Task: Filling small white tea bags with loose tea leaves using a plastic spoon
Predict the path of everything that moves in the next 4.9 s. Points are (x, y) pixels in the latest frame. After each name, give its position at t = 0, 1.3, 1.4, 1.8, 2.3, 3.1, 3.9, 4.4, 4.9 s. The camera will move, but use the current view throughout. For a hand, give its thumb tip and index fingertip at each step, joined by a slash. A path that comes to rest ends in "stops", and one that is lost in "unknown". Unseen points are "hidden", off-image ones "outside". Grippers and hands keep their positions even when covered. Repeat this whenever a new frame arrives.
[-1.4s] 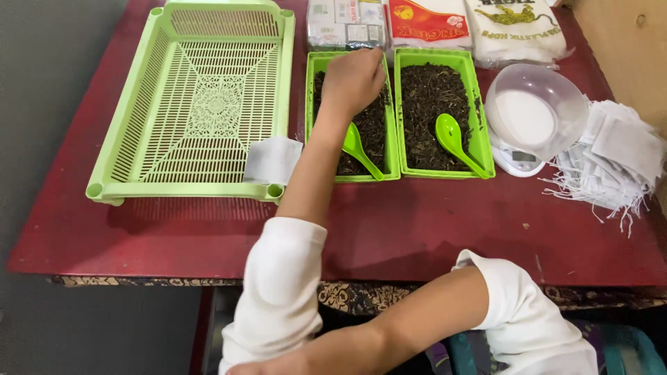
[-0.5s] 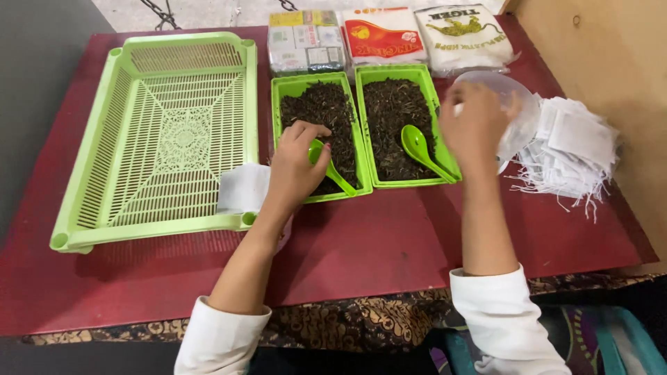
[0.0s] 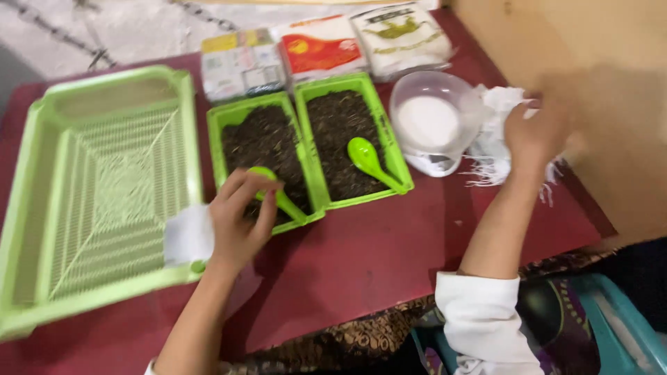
small white tea bag: hidden hidden hidden hidden hidden hidden (487, 89) (285, 160) (284, 163)
bunch of white drawstring tea bags: (502, 130) (511, 126) (502, 127) (501, 100) (513, 100) (488, 133) stops
left hand: (268, 186)/(281, 188) (405, 274)/(411, 273) (398, 265)/(407, 265) (390, 263)/(401, 260) (391, 261)/(399, 259) (390, 260)/(399, 259) (394, 278)/(409, 266) (281, 178)/(261, 141) (263, 167)/(266, 162)
right hand: (533, 108)/(526, 101) (455, 144)/(490, 98) (466, 135)/(495, 100) (519, 112)/(515, 109) (530, 107)/(518, 112) (488, 105)/(502, 122) (508, 75)/(500, 76) (315, 131)/(309, 124) (313, 157)/(306, 135)

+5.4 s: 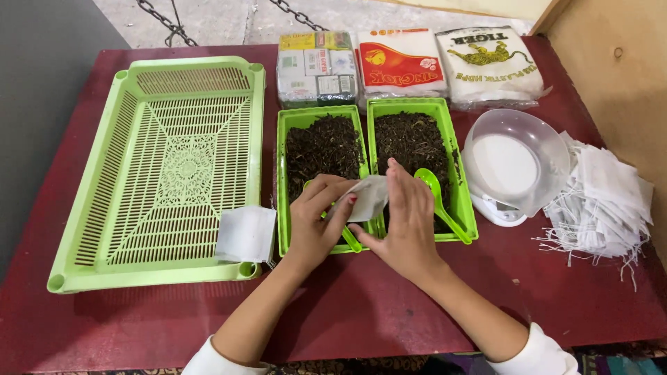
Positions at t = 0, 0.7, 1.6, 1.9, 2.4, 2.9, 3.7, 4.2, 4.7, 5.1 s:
small white tea bag: (364, 198) (390, 187) (345, 190) (364, 160) (362, 206) (380, 169) (364, 192) (363, 199) (367, 192) (365, 193)
left hand: (354, 192)/(361, 185) (380, 224)/(372, 194) (341, 197)/(334, 189) (350, 200)/(336, 172) (342, 189)/(349, 176) (338, 182)/(315, 163) (367, 216)/(364, 198) (364, 205)/(367, 204) (369, 223)/(366, 214) (363, 224)/(367, 217)
right hand: (354, 226)/(389, 168) (382, 214)/(425, 152) (367, 195)/(367, 160) (380, 172)/(375, 166) (377, 186)/(378, 167) (393, 180)/(398, 161) (381, 187)/(384, 155) (375, 195)/(375, 159) (374, 204)/(372, 164) (373, 202)/(368, 168)

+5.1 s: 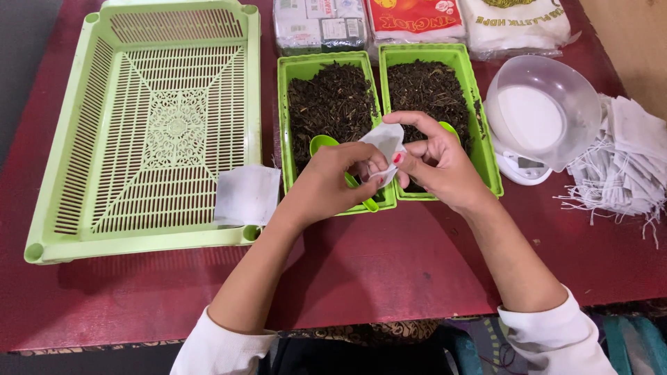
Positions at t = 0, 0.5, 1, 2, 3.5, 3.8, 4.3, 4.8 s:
small white tea bag: (382, 148) (375, 128) (409, 107) (449, 84) (457, 83) (471, 72) (460, 68) (468, 68)
left hand: (380, 183)/(385, 175) (358, 143)/(358, 142) (352, 139)/(329, 103) (366, 140)/(355, 124) (417, 78)/(422, 77) (437, 70)/(440, 65) (438, 69)/(437, 67) (433, 73)/(434, 77)
right hand: (391, 157)/(385, 119) (385, 165)/(378, 152) (408, 165)/(409, 141) (490, 105)/(465, 111) (474, 97)/(468, 111) (477, 89)/(469, 104) (463, 101)/(465, 105) (463, 110)/(464, 102)

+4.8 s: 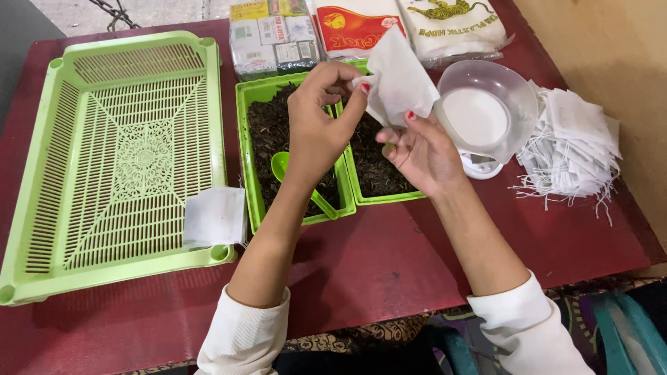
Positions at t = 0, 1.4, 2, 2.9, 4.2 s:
small white tea bag: (397, 79) (408, 107) (401, 105) (343, 64) (341, 143)
left hand: (361, 87)/(363, 90) (378, 109)/(378, 86) (363, 104)/(357, 42) (306, 72)/(312, 74) (349, 181)/(359, 91)
right hand: (404, 116)/(405, 109) (388, 116)/(387, 108) (385, 120)/(379, 102) (405, 118)/(395, 119) (376, 167)/(373, 159)

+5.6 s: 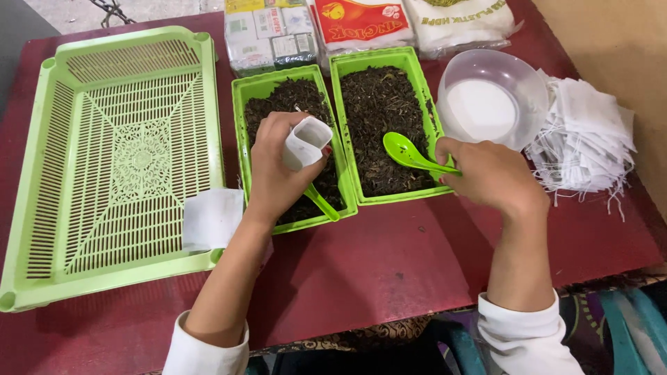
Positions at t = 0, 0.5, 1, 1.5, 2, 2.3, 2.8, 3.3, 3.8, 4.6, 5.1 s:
small white tea bag: (306, 143) (307, 144) (310, 146) (315, 149) (314, 149) (312, 150) (313, 150) (313, 151) (315, 152) stops
green plastic spoon: (411, 155) (410, 157) (407, 138) (376, 89) (400, 132) (375, 64) (399, 129) (375, 78) (392, 111) (409, 105) (409, 101)
left hand: (328, 149)/(311, 123) (324, 150)/(312, 123) (331, 153)/(313, 128) (337, 161)/(316, 128) (330, 163)/(317, 126) (332, 162)/(315, 128) (332, 162)/(317, 128) (330, 164)/(317, 127) (332, 165)/(319, 128) (337, 170)/(324, 135) (335, 171)/(325, 133)
right hand: (448, 178)/(447, 167) (445, 178)/(443, 164) (419, 122)/(421, 117) (403, 109)/(382, 102) (429, 152)/(408, 144) (410, 83)/(379, 71) (430, 142)/(408, 141) (385, 87)/(383, 84) (414, 110)/(403, 109) (430, 109)/(422, 105) (433, 106)/(425, 101)

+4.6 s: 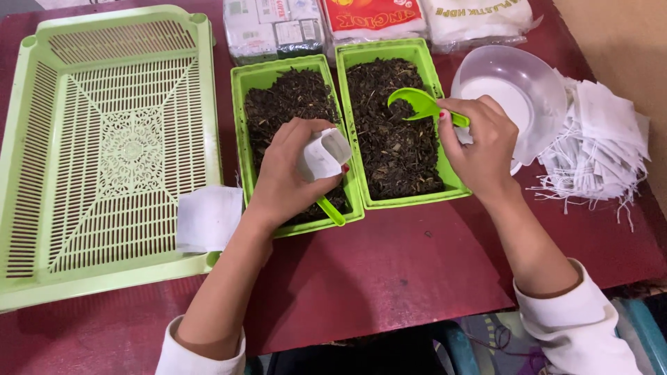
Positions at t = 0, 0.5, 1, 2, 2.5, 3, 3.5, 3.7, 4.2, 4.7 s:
small white tea bag: (325, 154) (324, 154) (326, 156) (310, 160) (318, 152) stops
green plastic spoon: (423, 104) (424, 100) (428, 101) (343, 149) (421, 150) (401, 112) (429, 107) (420, 98) (402, 105) (421, 102)
left hand: (344, 171)/(331, 133) (342, 171)/(333, 131) (341, 170)/(334, 136) (329, 166)/(323, 113) (338, 170)/(326, 116) stops
right hand: (445, 109)/(436, 104) (449, 106)/(440, 99) (459, 102)/(454, 101) (364, 185)/(364, 185) (445, 143)/(432, 146) (423, 122)/(406, 120) (440, 115)/(440, 115) (423, 109)/(424, 108) (411, 116)/(408, 111) (446, 98)/(441, 99)

